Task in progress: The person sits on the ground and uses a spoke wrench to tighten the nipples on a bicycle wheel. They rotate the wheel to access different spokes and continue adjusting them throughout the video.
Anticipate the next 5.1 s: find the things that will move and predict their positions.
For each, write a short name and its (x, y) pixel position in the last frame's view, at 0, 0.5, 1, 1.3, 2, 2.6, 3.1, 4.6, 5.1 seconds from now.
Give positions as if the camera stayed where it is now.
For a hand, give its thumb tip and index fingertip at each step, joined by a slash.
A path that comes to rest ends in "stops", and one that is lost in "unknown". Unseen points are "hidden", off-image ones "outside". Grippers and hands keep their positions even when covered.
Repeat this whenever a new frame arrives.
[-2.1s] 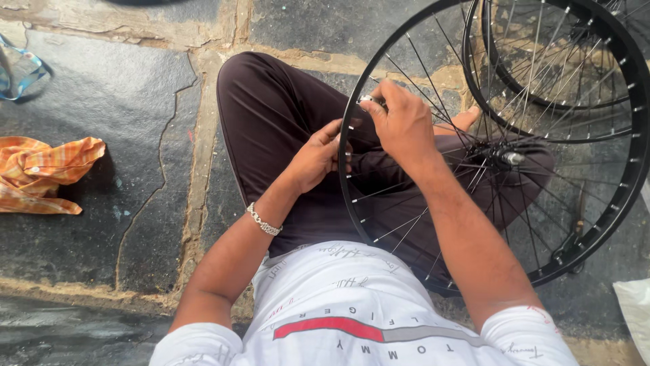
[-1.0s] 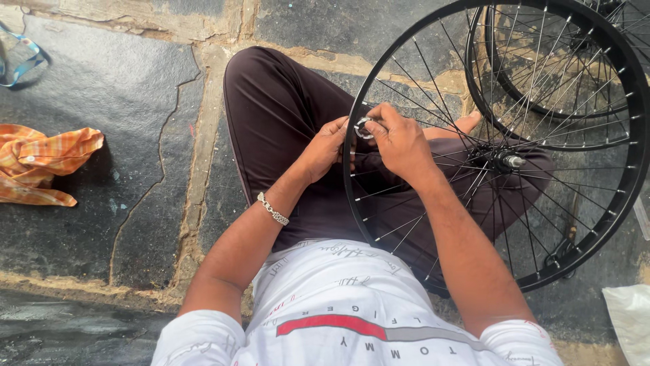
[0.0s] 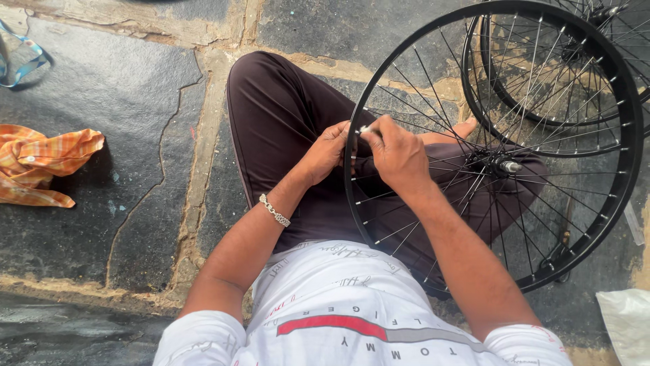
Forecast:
round silver spoke wrench: (368, 130) (371, 142) (362, 132) (358, 132) (359, 133) (371, 100) (362, 124) (360, 129) (363, 133)
left hand: (353, 123)/(362, 137) (351, 148)/(361, 128) (344, 126)/(362, 121) (345, 126)/(361, 120) (345, 127)/(361, 116) (354, 96)/(371, 83) (347, 128)/(359, 114) stops
right hand: (366, 129)/(378, 128) (378, 138)/(380, 131) (364, 125)/(368, 122) (363, 125)/(361, 128) (353, 144)/(365, 127) (366, 109)/(380, 100) (364, 130)/(369, 120) (366, 127)/(366, 119) (358, 136)/(368, 130)

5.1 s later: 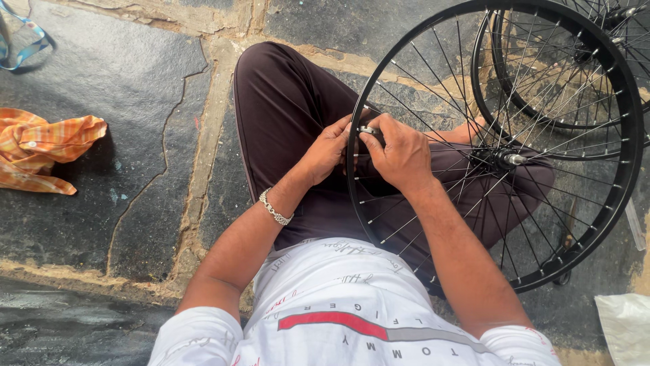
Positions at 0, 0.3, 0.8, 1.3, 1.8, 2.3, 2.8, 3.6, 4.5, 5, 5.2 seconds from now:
black spoked bicycle wheel: (496, 153) (496, 152) (499, 153) (494, 153) (497, 153) (498, 154) (498, 154) (505, 158) (485, 171) (458, 146) (457, 162)
round silver spoke wrench: (369, 132) (366, 130) (383, 105) (369, 135) (371, 136) (371, 137) (370, 137) (377, 123) (432, 94) (384, 95) (366, 101)
left hand: (355, 124)/(367, 112) (353, 120)/(367, 110) (359, 133)/(369, 120) (359, 128)/(367, 108) (359, 127)/(366, 108) (360, 127)/(366, 108) (360, 126)/(366, 106) (365, 112)/(373, 93) (396, 105)/(406, 110) (351, 80)/(365, 76) (349, 94)/(362, 90)
right hand: (363, 135)/(374, 129) (362, 132)/(373, 125) (383, 109)/(392, 106) (371, 125)/(373, 122) (373, 126)/(373, 127) (373, 127)/(373, 127) (370, 129)/(372, 125) (371, 129)/(384, 120) (427, 97)/(437, 100) (384, 96)/(393, 90) (364, 104)/(370, 103)

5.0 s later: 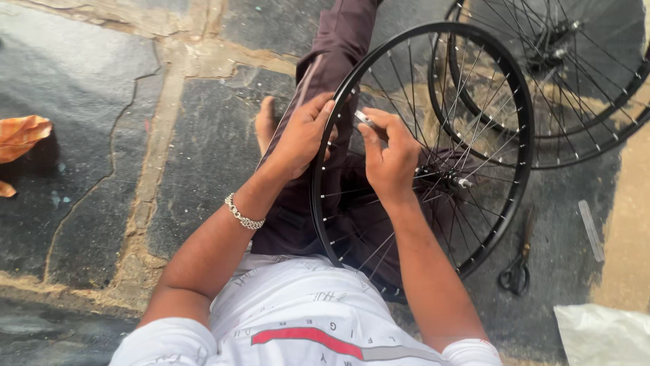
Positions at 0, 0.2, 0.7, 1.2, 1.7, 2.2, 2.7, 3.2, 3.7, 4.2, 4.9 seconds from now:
black spoked bicycle wheel: (432, 171) (430, 186) (441, 185) (438, 184) stops
round silver spoke wrench: (365, 119) (348, 123) (346, 133) (346, 131) (343, 132) (348, 140) (340, 154) (339, 153) (342, 151) (346, 141) (340, 138)
left hand: (335, 102)/(348, 99) (332, 114)/(345, 111) (335, 119)/(347, 121) (335, 118)/(348, 121) (335, 117)/(350, 119) (337, 119)/(350, 116) (337, 120)/(350, 118) (337, 118)/(349, 119) (338, 117)/(350, 116) (329, 192)/(321, 172) (331, 152)/(322, 141)
right hand: (365, 121)/(373, 115) (346, 125)/(352, 125) (351, 130)/(350, 128) (342, 138)/(348, 134) (341, 140)/(349, 141) (351, 143)/(353, 138) (346, 144)/(342, 147) (346, 148)/(342, 147) (336, 157)/(348, 148) (344, 142)/(353, 140) (343, 138)/(345, 131)

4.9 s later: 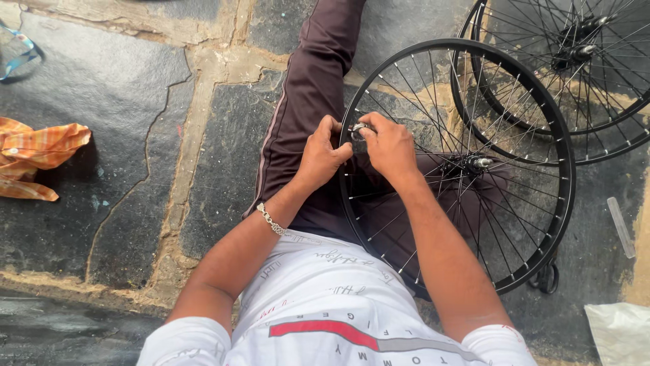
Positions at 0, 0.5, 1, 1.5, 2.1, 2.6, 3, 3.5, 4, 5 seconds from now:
round silver spoke wrench: (360, 129) (357, 129) (359, 132) (367, 130) (374, 110) (366, 136) (366, 136) (366, 136) (364, 138) (378, 112)
left hand: (350, 143)/(341, 133) (351, 144)/(342, 133) (351, 145)/(343, 134) (358, 135)/(347, 129) (356, 129)/(359, 112) (354, 124)/(358, 107) (355, 125)/(359, 109) (354, 127)/(359, 109) (354, 126)/(360, 111) (367, 100)/(376, 91)
right hand: (362, 128)/(364, 121) (360, 128)/(360, 121) (362, 136)/(367, 131) (364, 133)/(373, 131) (377, 113)/(383, 110) (371, 124)/(371, 127) (371, 126)/(372, 135) (371, 127)/(372, 136) (367, 132)/(369, 135) (374, 125)/(379, 120)

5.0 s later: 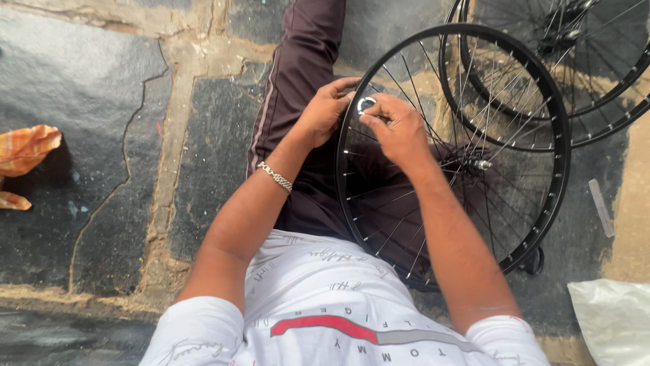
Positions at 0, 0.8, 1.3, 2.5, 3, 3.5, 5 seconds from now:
round silver spoke wrench: (367, 106) (360, 113) (362, 126) (354, 136) stops
left hand: (355, 93)/(364, 84) (346, 149)/(346, 108) (346, 143)/(338, 124) (347, 141)/(333, 133) (349, 134)/(339, 131) (348, 128)/(344, 118) (350, 152)/(338, 127)
right hand: (363, 119)/(368, 114) (356, 126)/(365, 121) (362, 131)/(365, 125) (355, 128)/(348, 140) (354, 144)/(360, 136) (359, 131)/(366, 134) (362, 123)/(360, 124)

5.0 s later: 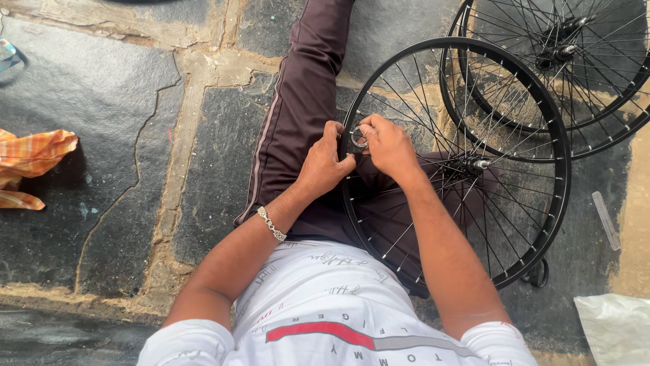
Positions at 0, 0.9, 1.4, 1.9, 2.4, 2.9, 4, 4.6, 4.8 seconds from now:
round silver spoke wrench: (360, 137) (361, 135) (361, 135) (396, 105) (372, 129) (359, 129) stops
left hand: (352, 156)/(341, 132) (352, 156)/(342, 133) (353, 156)/(343, 132) (340, 148)/(347, 126) (343, 134)/(345, 116) (344, 125)/(354, 125) (342, 128)/(351, 126) (342, 128)/(351, 123) (343, 126)/(352, 120)
right hand: (364, 127)/(362, 129) (356, 142)/(359, 132) (355, 142)/(364, 128) (395, 105)/(395, 102) (373, 129)/(370, 121) (356, 133)/(358, 126) (361, 138)/(356, 129) (357, 143)/(354, 131) (358, 138)/(359, 128)

